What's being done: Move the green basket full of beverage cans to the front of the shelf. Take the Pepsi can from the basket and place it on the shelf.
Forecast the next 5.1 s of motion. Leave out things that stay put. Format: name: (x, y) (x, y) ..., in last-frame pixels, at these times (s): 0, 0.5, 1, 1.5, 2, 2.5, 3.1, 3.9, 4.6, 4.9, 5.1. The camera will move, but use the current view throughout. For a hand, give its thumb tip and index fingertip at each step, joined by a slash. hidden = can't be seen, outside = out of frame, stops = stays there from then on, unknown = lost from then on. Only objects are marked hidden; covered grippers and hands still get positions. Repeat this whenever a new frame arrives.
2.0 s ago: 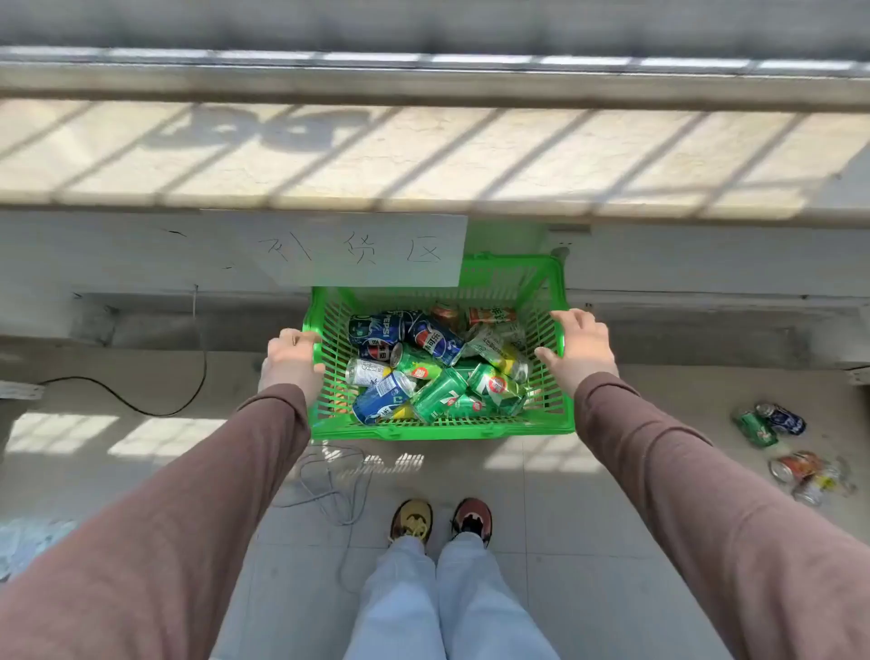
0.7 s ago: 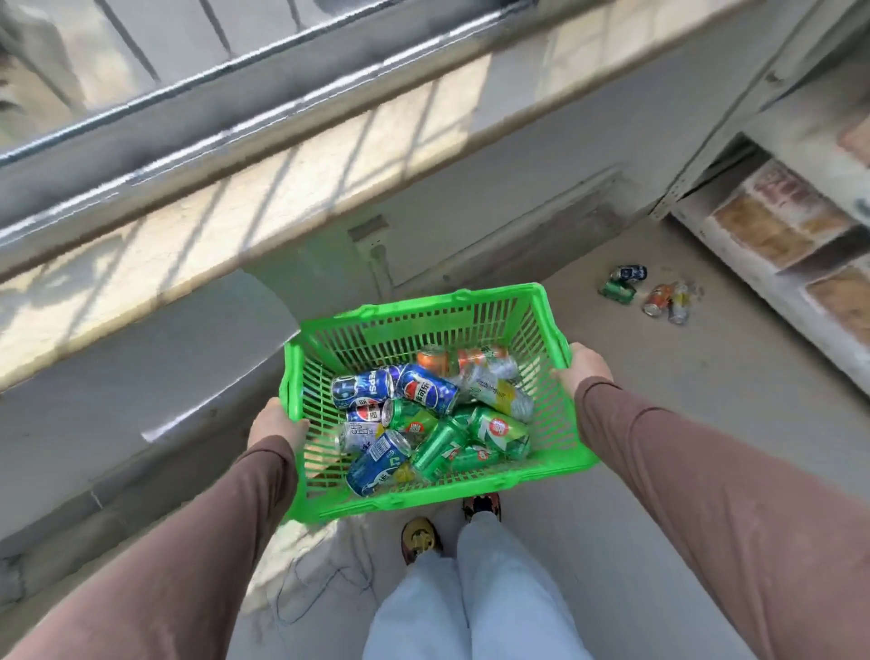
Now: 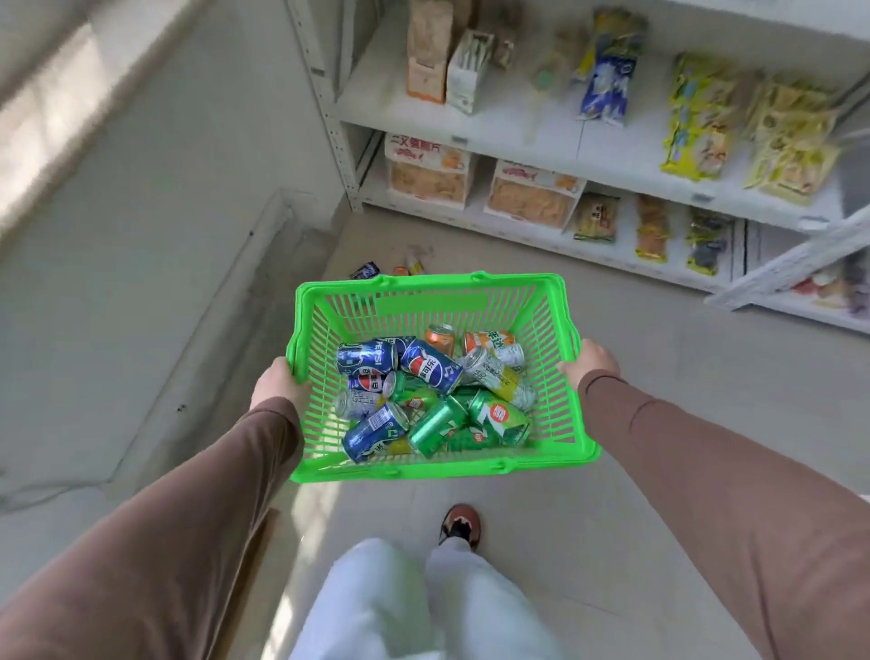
green plastic basket: (439, 377) (502, 338) (501, 315) (500, 309) (508, 312) stops
blue Pepsi can: (431, 366) (431, 366) (431, 366) (431, 366) (431, 366) (502, 275) (527, 205) outside outside outside outside
left hand: (307, 386)/(292, 379) (425, 255)/(414, 249) (451, 247)/(444, 242) (453, 252)/(446, 247) (481, 247)/(481, 227) (495, 266)/(490, 254) (514, 202)/(509, 189) outside outside outside outside
right hand: (558, 362)/(584, 352) (615, 298)/(636, 298) (593, 281)/(603, 284) (578, 276)/(585, 280) (539, 255)/(547, 239) (502, 277)/(514, 258) (521, 199)/(538, 189) outside outside outside outside

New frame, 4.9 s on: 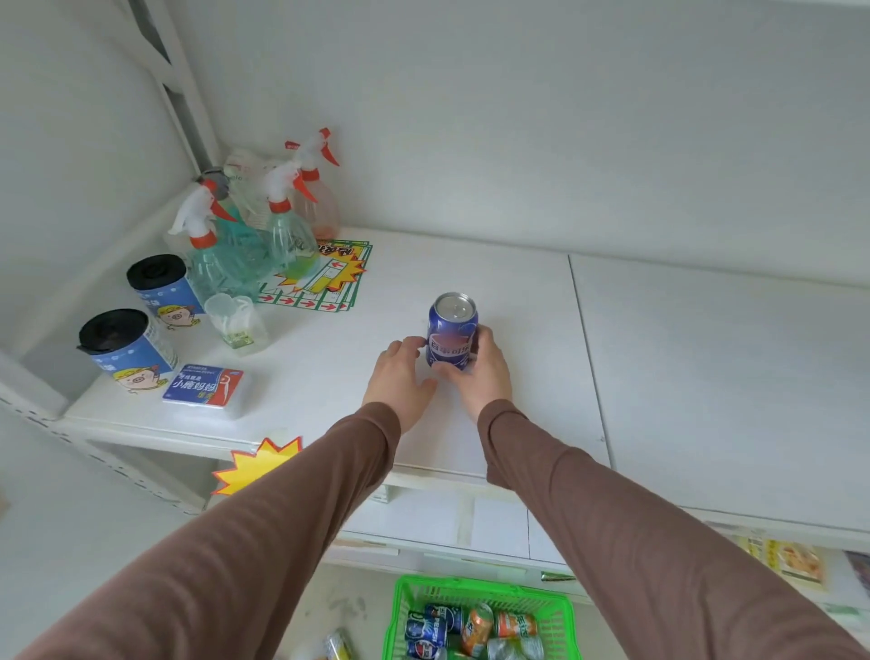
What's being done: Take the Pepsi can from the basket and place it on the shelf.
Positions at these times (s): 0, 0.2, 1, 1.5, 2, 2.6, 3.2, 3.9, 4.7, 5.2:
blue Pepsi can: (451, 331) (451, 310) (448, 250) stops
green 7-Up can: outside outside outside outside outside outside outside outside (622, 558) (554, 379)
left hand: (430, 376)/(423, 339) (430, 352)/(423, 319) (432, 290)/(426, 269) (433, 345)/(427, 310) (444, 598)/(456, 559) outside outside outside (573, 606)/(541, 512) (536, 433)/(503, 379)
right hand: (434, 366)/(462, 335) (433, 343)/(458, 316) (432, 276)/(455, 262) (457, 326)/(478, 296) (486, 585)/(478, 556) outside/(511, 646) outside outside (585, 543)/(626, 480) (519, 365)/(570, 336)

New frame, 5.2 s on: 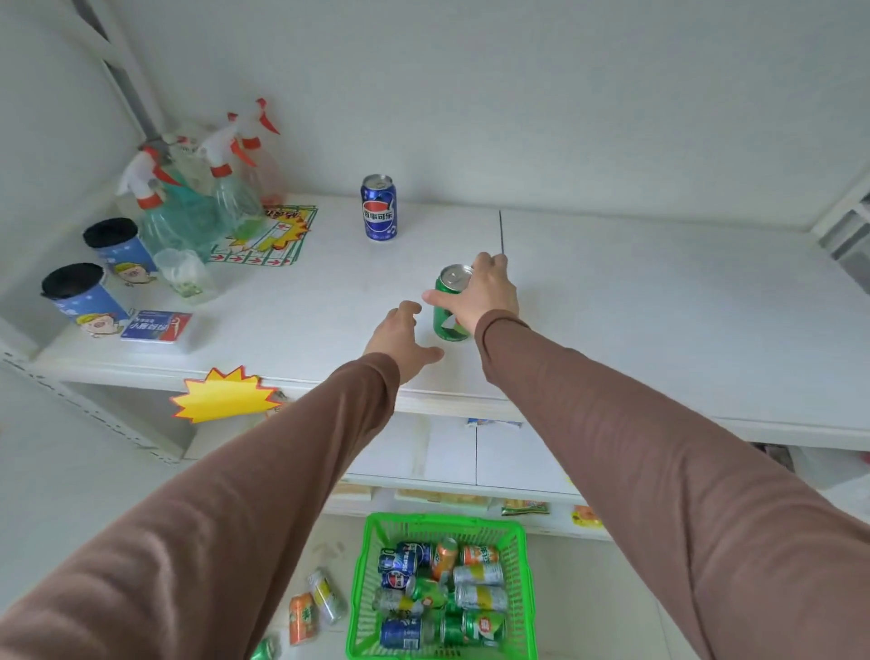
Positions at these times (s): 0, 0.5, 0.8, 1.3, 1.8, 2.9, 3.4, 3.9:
green 7-Up can: (454, 303) (446, 267) (442, 256) (438, 208) (435, 201) hidden hidden hidden
left hand: (441, 351)/(417, 310) (433, 325)/(417, 288) (432, 304)/(419, 273) (427, 259)/(415, 231) (426, 257)/(413, 231) (411, 556)/(415, 525) (431, 623)/(426, 595) (449, 619)/(444, 595)
right hand: (424, 293)/(474, 270) (424, 297)/(467, 272) (433, 293)/(459, 276) (427, 239)/(453, 227) (422, 231)/(452, 218) (461, 527)/(463, 516) (479, 601)/(482, 580) (474, 606)/(466, 581)

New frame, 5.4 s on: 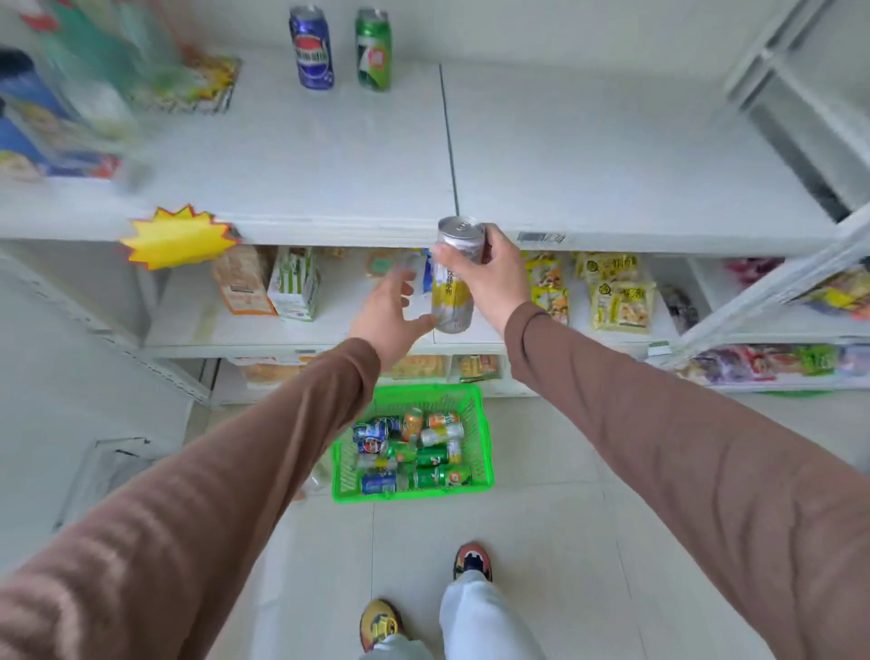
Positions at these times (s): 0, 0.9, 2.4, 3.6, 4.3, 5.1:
slim silver and yellow can: (455, 275) (448, 81) (428, 38) hidden hidden hidden
left hand: (437, 315)/(415, 278) (434, 159)/(413, 134) (426, 107)/(410, 81) (365, 365)/(360, 332) (374, 459)/(364, 435) (372, 451)/(361, 431)
right hand: (434, 247)/(455, 245) (425, 80)/(444, 78) (424, 89)/(438, 81) (417, 346)/(412, 325) (393, 440)/(392, 420) (376, 438)/(381, 418)

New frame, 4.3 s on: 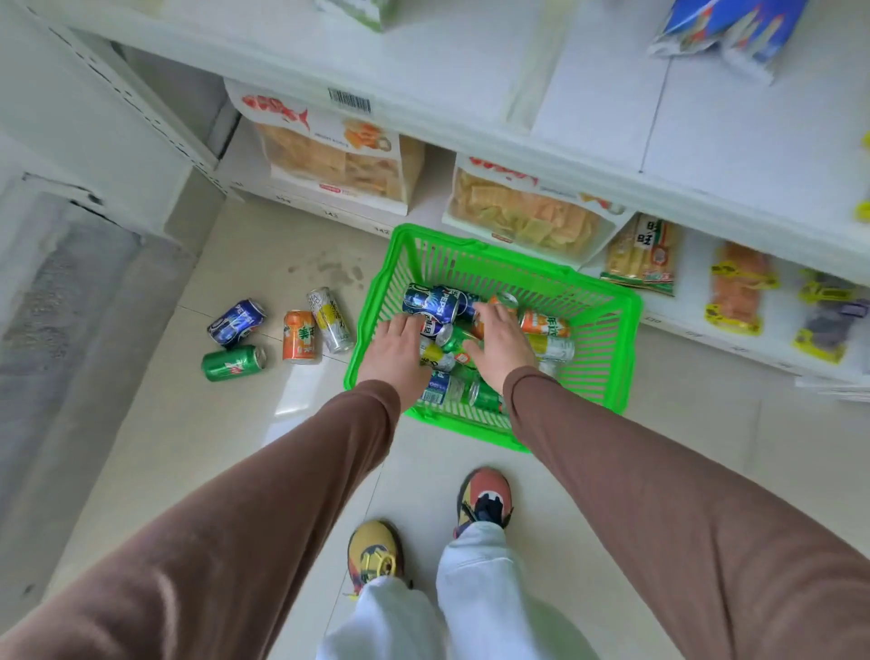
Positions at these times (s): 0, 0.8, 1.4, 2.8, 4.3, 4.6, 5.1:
blue Pepsi can: (430, 303) (437, 299) outside hidden hidden hidden hidden
left hand: (425, 363)/(420, 312) (425, 338)/(417, 301) (535, 184)/outside unknown
right hand: (467, 338)/(477, 303) (438, 319)/(455, 290) (566, 101)/outside unknown

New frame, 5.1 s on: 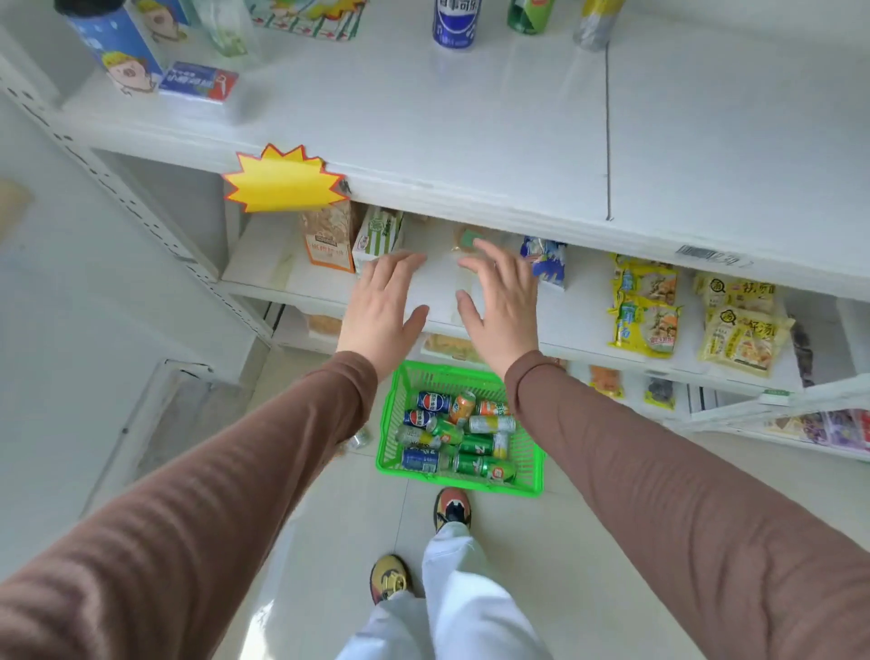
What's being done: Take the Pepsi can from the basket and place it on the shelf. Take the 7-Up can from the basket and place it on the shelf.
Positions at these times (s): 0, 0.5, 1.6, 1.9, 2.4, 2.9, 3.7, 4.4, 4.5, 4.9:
green 7-Up can: (496, 469) (496, 469) (479, 463) (482, 431) (520, 307) (645, 126) (545, 32) (543, 0) outside outside
left hand: (422, 307)/(418, 262) (429, 442)/(421, 408) (466, 465)/(462, 450) (462, 446)/(456, 426) (482, 324)/(477, 287) (568, 186)/(579, 142) (508, 110)/(501, 74) (502, 74)/(499, 34) stops
right hand: (465, 293)/(464, 264) (473, 415)/(476, 393) (482, 475)/(488, 454) (471, 438)/(482, 426) (502, 302)/(510, 292) (620, 137)/(629, 110) (545, 66)/(561, 21) (514, 46)/(546, 33) (515, 41)/(547, 28) (518, 34)/(548, 19)

